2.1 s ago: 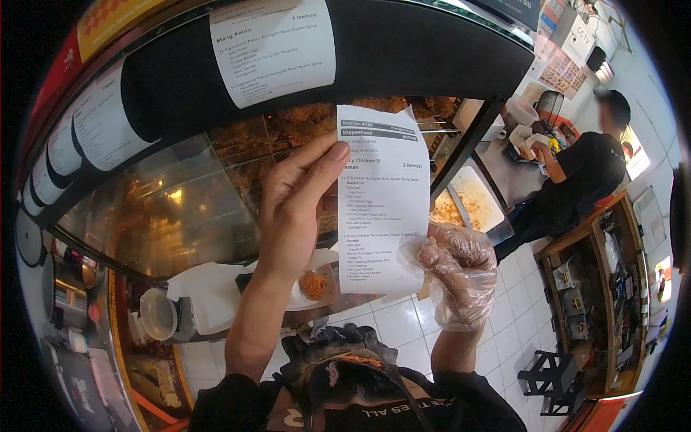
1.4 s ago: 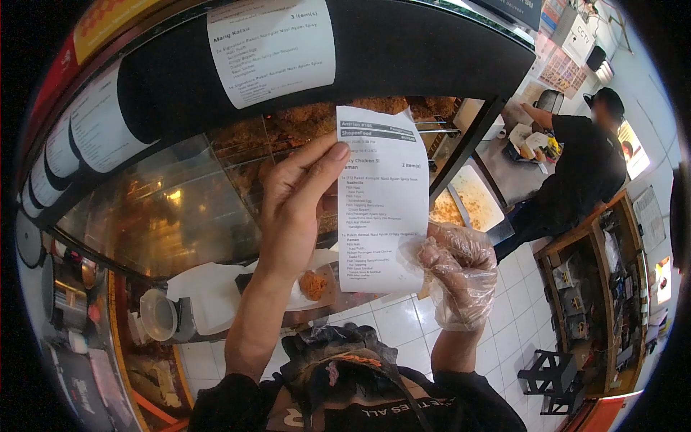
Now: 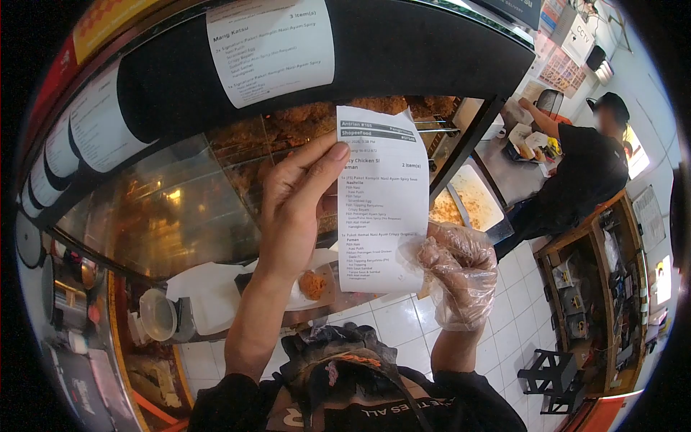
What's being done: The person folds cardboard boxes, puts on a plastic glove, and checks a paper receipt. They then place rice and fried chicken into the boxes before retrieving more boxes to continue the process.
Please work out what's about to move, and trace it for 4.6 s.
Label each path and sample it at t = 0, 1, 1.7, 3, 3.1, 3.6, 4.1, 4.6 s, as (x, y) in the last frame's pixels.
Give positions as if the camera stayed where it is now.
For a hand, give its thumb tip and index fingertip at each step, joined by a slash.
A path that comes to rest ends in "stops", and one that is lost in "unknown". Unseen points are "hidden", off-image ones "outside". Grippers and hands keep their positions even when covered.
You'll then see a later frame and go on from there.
white paper order receipt: (382, 200) (383, 205) (349, 278) (363, 271) (363, 271) (363, 271) (363, 271) hidden
red meal box with rice and chicken: hidden hidden (369, 264) (381, 260) (386, 261) (375, 259) (384, 258) (397, 257)
red meal box with rice and chicken: (303, 286) (303, 286) (303, 286) (295, 283) (299, 281) (317, 282) (336, 295) (349, 300)
left hand: (335, 149)/(358, 133) (344, 163)/(362, 146) (271, 295)/(264, 288) (288, 285)/(286, 282) (286, 282)/(286, 281) (286, 278)/(287, 275) (296, 293)/(298, 293) (315, 307)/(307, 306)
right hand: (419, 257)/(420, 225) (425, 258)/(422, 221) (360, 280)/(362, 285) (401, 263)/(411, 257) (401, 271)/(416, 267) (379, 271)/(388, 278) (393, 282)/(403, 268) (406, 267)/(409, 256)

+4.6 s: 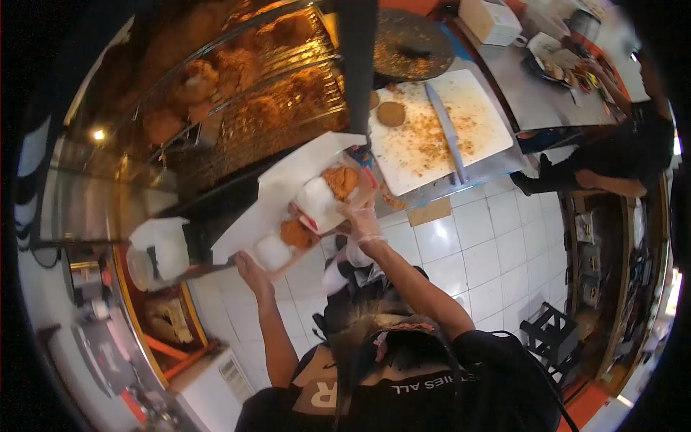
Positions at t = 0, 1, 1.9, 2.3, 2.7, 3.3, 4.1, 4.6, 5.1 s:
red meal box with rice and chicken: (330, 192) (313, 193) (322, 189) (322, 186) (328, 194) (502, 150) (552, 99) stops
red meal box with rice and chicken: (280, 243) (252, 227) (252, 227) (252, 227) (252, 227) (252, 227) (252, 227) (256, 226) (284, 249)
left hand: (241, 252)/(241, 248) (283, 245)/(284, 236) (307, 223)/(301, 220) (295, 208)/(298, 211) (300, 212)/(300, 216) (492, 143)/(487, 144) (499, 111)/(492, 112) (216, 236)/(209, 239) (262, 272)/(253, 270)
right hand: (339, 207)/(354, 190) (302, 231)/(310, 232) (363, 182)/(367, 181) (349, 171)/(354, 167) (364, 183)/(362, 175) (534, 149)/(530, 149) (562, 126)/(567, 120) (333, 219)/(327, 204) (322, 231)/(313, 217)

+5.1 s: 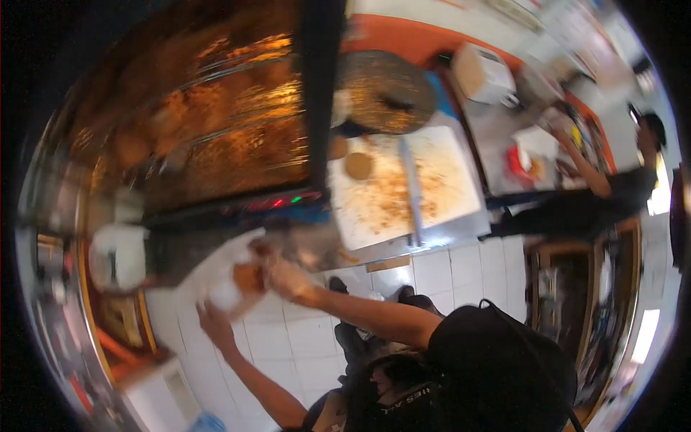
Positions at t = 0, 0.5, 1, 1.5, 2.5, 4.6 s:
white paper order receipt: hidden hidden hidden hidden (390, 310) (521, 136)
red meal box with rice and chicken: (234, 284) (449, 209) (494, 154) (505, 139) stops
left hand: (211, 302)/(203, 297) (448, 196)/(436, 196) (493, 139)/(486, 139) (497, 212)/(488, 213) (366, 382)/(366, 382) (304, 377)/(302, 377)
right hand: (271, 276)/(264, 260) (503, 215)/(498, 208) (531, 157)/(532, 152) (510, 228)/(501, 219) (414, 293)/(412, 283) (509, 164)/(516, 163)

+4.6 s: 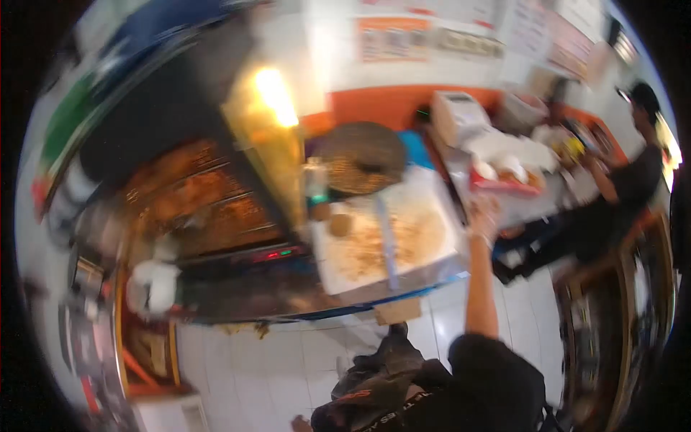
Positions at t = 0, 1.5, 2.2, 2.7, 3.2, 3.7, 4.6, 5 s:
left hand: (296, 405)/(296, 406) (83, 204)/(84, 193) stops
right hand: (473, 198)/(482, 196) (100, 197)/(100, 176) (121, 190)/(113, 165) (126, 188)/(115, 163) (125, 187)/(118, 162) (124, 188)/(119, 163) (125, 188)/(119, 163) (118, 189)/(116, 163)

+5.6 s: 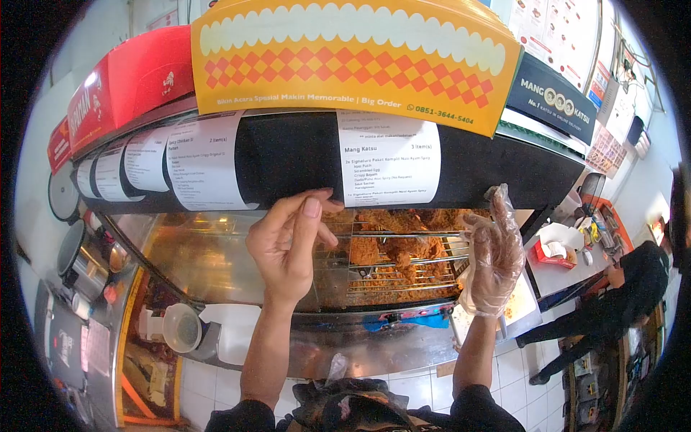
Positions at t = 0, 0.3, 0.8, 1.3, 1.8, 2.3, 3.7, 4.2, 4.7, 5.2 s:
stack of red Si Paman boxes: (131, 87) (131, 87) (131, 87) (131, 87) (131, 87) (131, 87) hidden (152, 78) (150, 86) (158, 88)

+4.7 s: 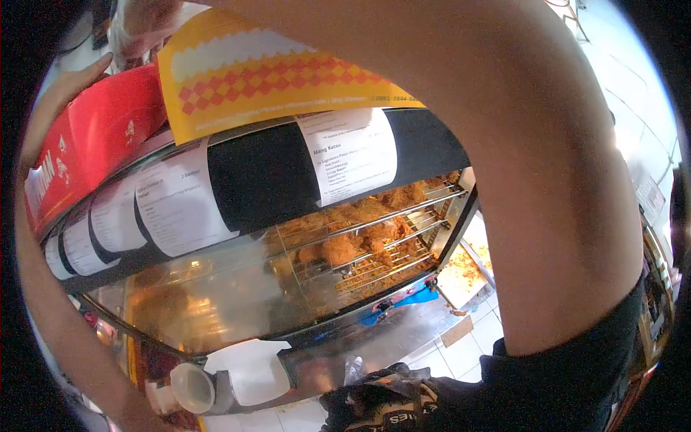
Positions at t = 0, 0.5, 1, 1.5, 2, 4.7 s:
stack of red Si Paman boxes: (97, 140) (106, 142) (113, 156) (124, 167) (150, 163) (161, 111)
left hand: (86, 91)/(103, 67) (105, 90)/(123, 77) (113, 87)/(128, 84) (109, 73)/(117, 92) (110, 72)/(102, 104) unknown
right hand: (136, 59)/(124, 61) (152, 59)/(141, 62) (141, 66)/(133, 70) (137, 65)/(132, 78) (131, 74)/(128, 84) unknown

